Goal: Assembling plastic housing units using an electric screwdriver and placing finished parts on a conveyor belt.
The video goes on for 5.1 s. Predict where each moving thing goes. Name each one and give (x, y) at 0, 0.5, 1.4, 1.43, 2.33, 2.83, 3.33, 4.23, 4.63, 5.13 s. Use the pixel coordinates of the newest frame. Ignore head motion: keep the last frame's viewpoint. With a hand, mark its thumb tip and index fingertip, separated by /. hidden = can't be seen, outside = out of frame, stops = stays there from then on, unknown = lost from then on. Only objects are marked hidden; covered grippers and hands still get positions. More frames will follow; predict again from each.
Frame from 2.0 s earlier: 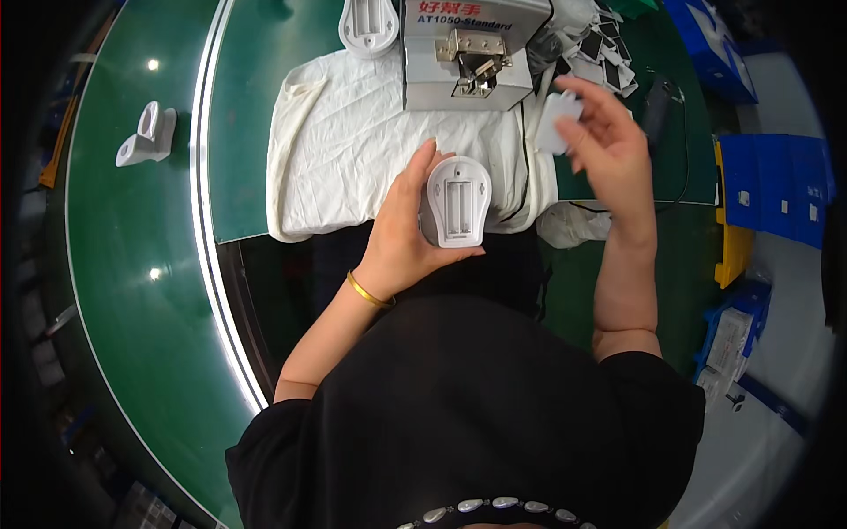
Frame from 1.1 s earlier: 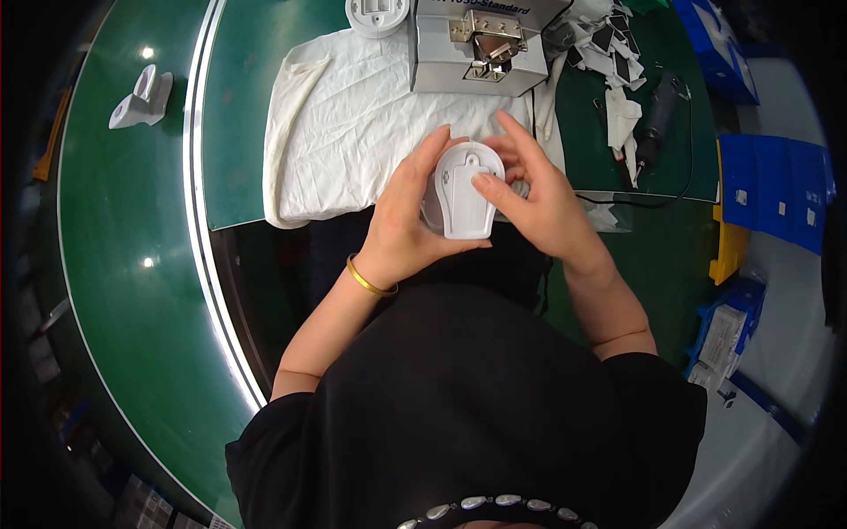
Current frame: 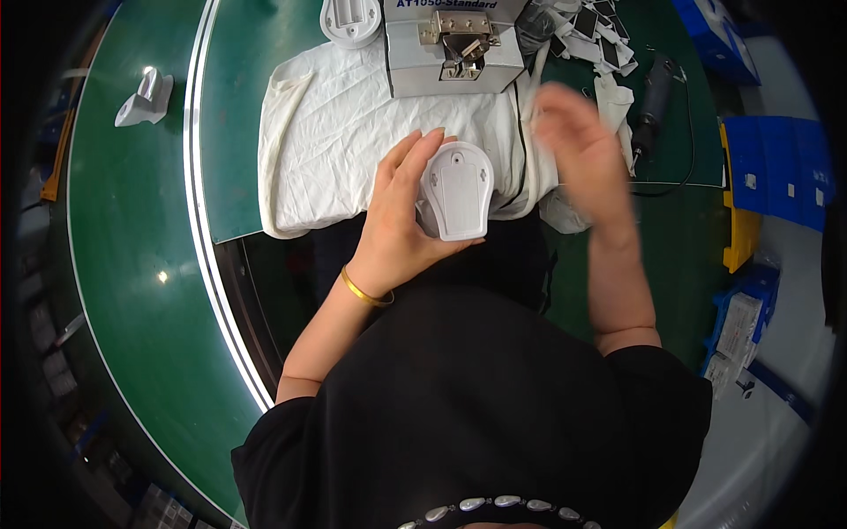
white toilet-shaped plastic housing: (457, 192) (430, 202) (426, 203) (425, 202) (430, 202) (448, 206) (460, 207) (455, 201) (415, 194) (141, 191)
white plastic battery cover: (461, 197) (439, 202) (438, 212) (439, 212) (444, 212) (460, 217) (469, 220) hidden hidden hidden
dark electric screwdriver: (652, 106) (651, 115) (671, 80) (667, 69) outside (576, 142) (567, 128) (714, 113) (663, 123) (651, 112)
left hand: (468, 236)/(441, 136) (450, 223)/(406, 148) (432, 202)/(409, 145) (436, 206)/(407, 144) (453, 244)/(458, 192) (461, 247)/(465, 196) (470, 249)/(473, 197) (459, 257)/(494, 236) (369, 232)/(378, 202) (177, 190)/(164, 202)
right hand: (547, 132)/(543, 102) (635, 87)/(646, 105) (707, 96)/(700, 25) (700, 78)/(696, 11) outside (519, 150)/outside (506, 118)/outside (719, 71)/(712, 59) (651, 98)/(656, 98) (657, 83)/(666, 79)

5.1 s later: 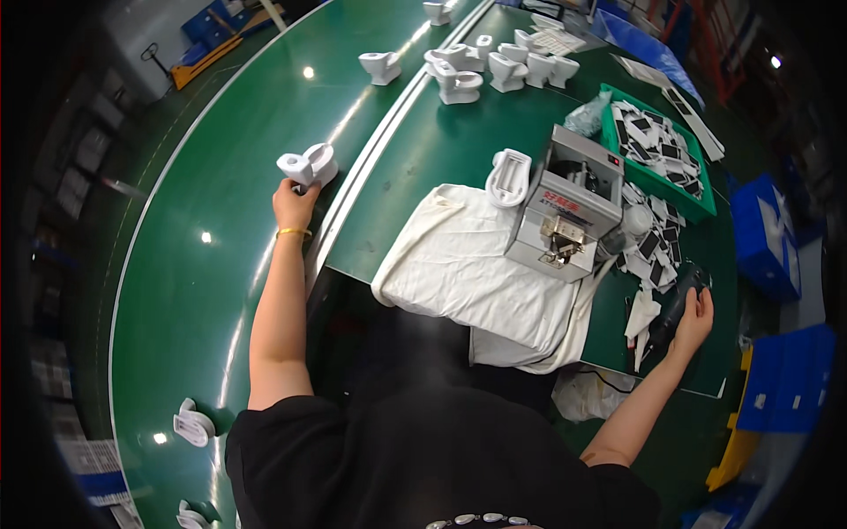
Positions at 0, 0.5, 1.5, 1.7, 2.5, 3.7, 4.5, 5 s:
white toilet-shaped plastic housing: (307, 165) (361, 104) stops
white toilet-shaped plastic housing: (193, 423) (193, 423) (539, 364) (523, 343) (503, 332) (495, 350) (513, 328) (514, 329)
white plastic battery cover: hidden hidden hidden (635, 264) (542, 322) (491, 365) (513, 331) (513, 337)
dark electric screwdriver: (676, 311) (677, 311) (677, 311) (677, 311) (677, 311) (677, 311) (674, 304) (687, 244)
left hand: (316, 183)/(299, 181) (192, 340)/(166, 335) (520, 392)/(550, 314) (514, 384)/(530, 302) (502, 367)/(503, 291) (489, 360)/(493, 299) (506, 361)/(512, 292) (503, 365)/(530, 330)
right hand: (689, 288)/(700, 286) (573, 280)/(576, 258) (559, 348)/(548, 321) (616, 269)/(617, 265) (563, 317)/(563, 299) (500, 360)/(520, 318) (669, 293)/(672, 305) (682, 235)/(702, 195)

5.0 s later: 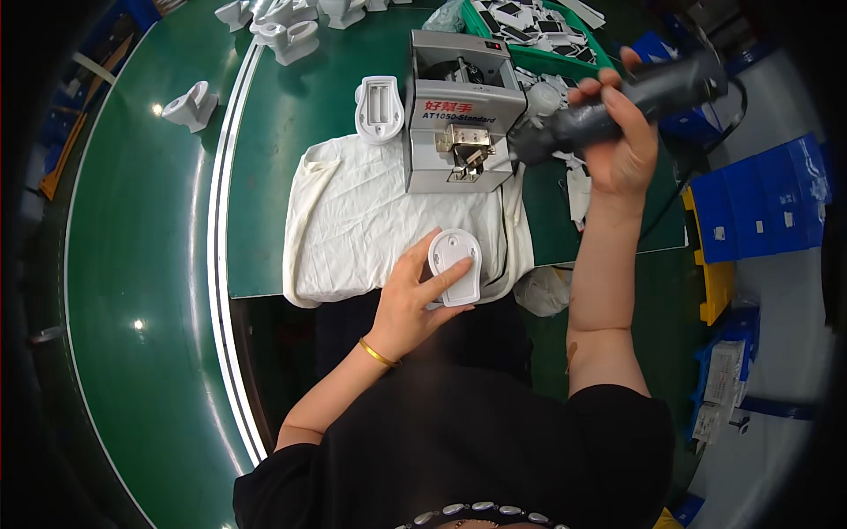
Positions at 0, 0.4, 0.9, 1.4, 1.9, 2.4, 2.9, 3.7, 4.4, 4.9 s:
white toilet-shaped plastic housing: (454, 267) (452, 264) (456, 263) (457, 265) (457, 265) (457, 266) (459, 266) (432, 256) (153, 199) (175, 155)
white plastic battery cover: (457, 275) (457, 274) (463, 274) (464, 277) (464, 278) (464, 278) (466, 278) (438, 263) hidden hidden
dark electric screwdriver: (615, 110) (542, 64) (535, 81) (569, 184) (554, 199) (542, 197) (530, 196) (637, 169) (613, 174) (618, 172)
left hand: (460, 307)/(471, 262) (462, 309)/(474, 266) (469, 305)/(474, 264) (465, 307)/(474, 265) (466, 307)/(474, 265) (466, 306)/(476, 264) (467, 307)/(475, 265) (428, 301)/(463, 287) (171, 208)/(148, 218) (367, 120)/(383, 72)
right hand: (610, 102)/(617, 54) (500, 92)/(509, 35) (518, 66)/(527, 28) (503, 191)/(516, 107) (535, 196)/(530, 111) (530, 192)/(519, 122) (509, 192)/(506, 124) (623, 147)/(631, 149) (621, 156)/(637, 150) (544, 178)/(548, 158)

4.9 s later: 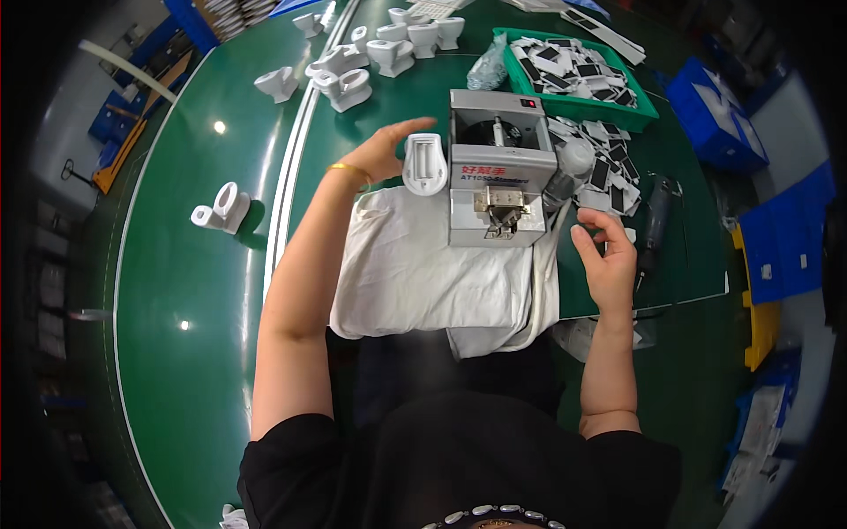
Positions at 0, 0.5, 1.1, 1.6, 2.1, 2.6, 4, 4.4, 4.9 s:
white toilet-shaped plastic housing: (425, 163) (413, 190) (371, 186) (456, 289) (460, 300) (470, 312) (476, 324) stops
white plastic battery cover: hidden (620, 200) (628, 194) (493, 294) (466, 317) (466, 321) (478, 330) (478, 331) (484, 335)
dark electric screwdriver: (654, 225) (654, 225) (654, 225) (654, 225) (654, 225) (654, 225) (665, 224) (594, 155) (541, 180)
left hand: (417, 171)/(432, 125) (393, 200)/(417, 148) (379, 217)/(360, 176) (459, 310)/(436, 248) (465, 312)/(441, 261) (469, 347)/(439, 264) (488, 357)/(492, 310) (485, 355)/(491, 311) (488, 357)/(495, 316)
right hand: (579, 232)/(584, 212) (614, 213)/(616, 205) (615, 203)/(616, 193) (515, 289)/(520, 243) (483, 315)/(497, 282) (477, 312)/(487, 255) (665, 227)/(657, 201) (564, 181)/(574, 119) (514, 158)/(535, 113)

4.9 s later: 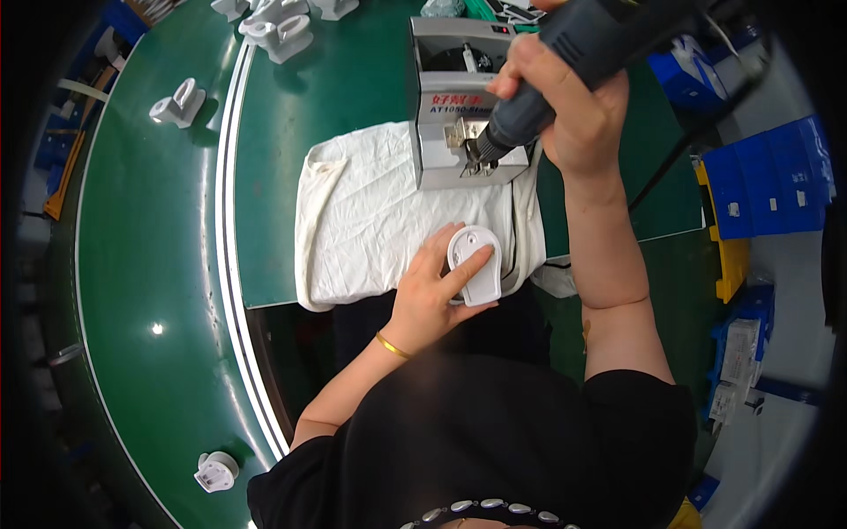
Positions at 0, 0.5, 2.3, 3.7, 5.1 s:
white toilet-shaped plastic housing: (474, 264) (468, 268) (467, 271) (161, 244) (161, 244)
white toilet-shaped plastic housing: (216, 471) (216, 471) (216, 471) (190, 401) (473, 322)
dark electric screwdriver: (576, 60) (623, 217) (671, 138) (641, 194) (641, 194)
left hand: (484, 300)/(490, 250) (484, 299)/(491, 253) (474, 304)/(502, 281) (196, 426)/(168, 403) (468, 331)/(430, 249)
right hand: (524, 49)/(539, 10) (542, 211)/(570, 121) (657, 110)/(664, 104) (550, 155)/(546, 122) (499, 284)/(488, 254)

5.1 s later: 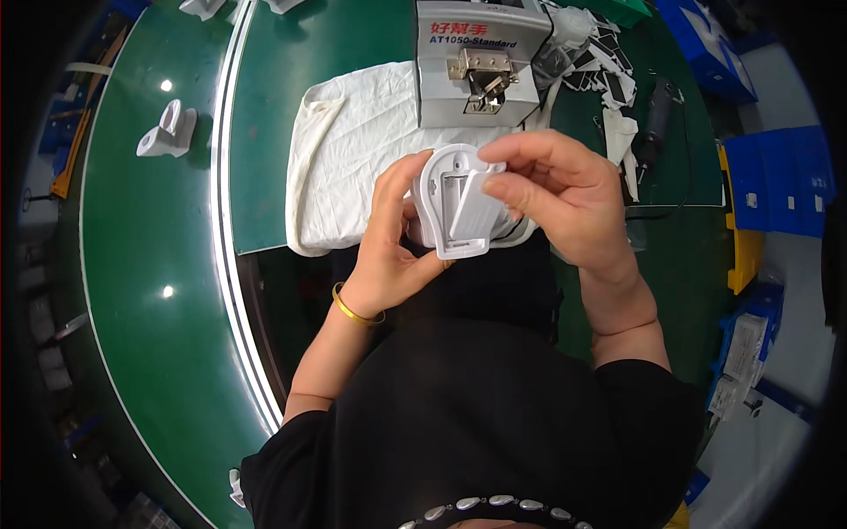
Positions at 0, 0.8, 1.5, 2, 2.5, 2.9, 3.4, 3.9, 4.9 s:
white toilet-shaped plastic housing: (454, 201) (448, 229) (475, 247) (445, 236) (429, 225) (431, 225) (435, 223) (441, 220) (447, 219)
white plastic battery cover: (479, 205) (455, 253) (476, 240) (451, 239) (437, 232) (436, 233) (436, 234) (441, 233) (454, 222)
dark electric screwdriver: (655, 124) (655, 124) (665, 130) (670, 129) (430, 95) (433, 113) (392, 237) (378, 218) (671, 150)
left hand: (460, 249)/(425, 152) (446, 246)/(409, 164) (483, 283)/(434, 183) (452, 264)/(464, 222) (435, 256)/(448, 216) (428, 259)/(440, 216) (430, 260)/(440, 215) (435, 260)/(446, 214) (444, 255)/(469, 220)
right hand: (494, 186)/(484, 151) (461, 239)/(470, 149) (657, 115)/(681, 121) (680, 125)/(667, 66) (444, 95)/outside (485, 88)/outside (434, 198)/(447, 88) (420, 193)/(441, 99) (678, 99)/(680, 63)

